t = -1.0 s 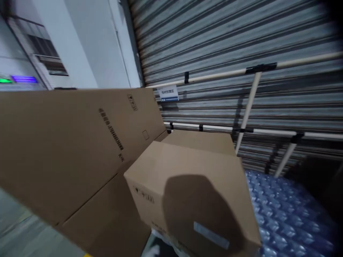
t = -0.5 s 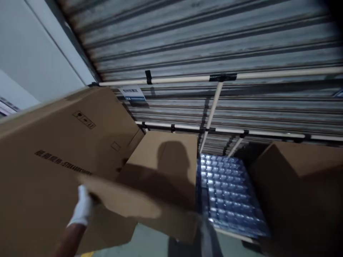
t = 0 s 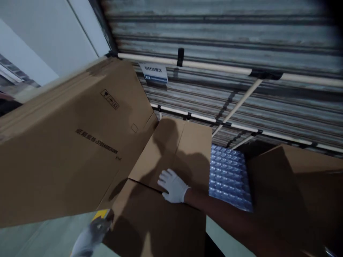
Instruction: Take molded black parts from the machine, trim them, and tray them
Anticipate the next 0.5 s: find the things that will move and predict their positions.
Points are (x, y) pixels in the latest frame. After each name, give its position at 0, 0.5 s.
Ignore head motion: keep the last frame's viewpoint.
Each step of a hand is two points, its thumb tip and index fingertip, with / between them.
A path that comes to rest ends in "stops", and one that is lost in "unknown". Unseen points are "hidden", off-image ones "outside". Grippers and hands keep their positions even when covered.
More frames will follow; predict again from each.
brown cardboard box with flaps: (166, 187) (178, 172)
right hand: (164, 193)/(162, 177) (238, 201)/(241, 204)

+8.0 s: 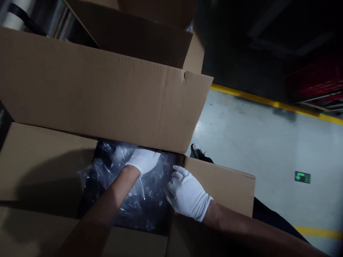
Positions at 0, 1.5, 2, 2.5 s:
left hand: (160, 152)/(159, 150) (149, 160)/(150, 153) unknown
right hand: (166, 192)/(172, 192) (166, 127)/(181, 114) (167, 119)/(172, 125) (172, 113)/(175, 115)

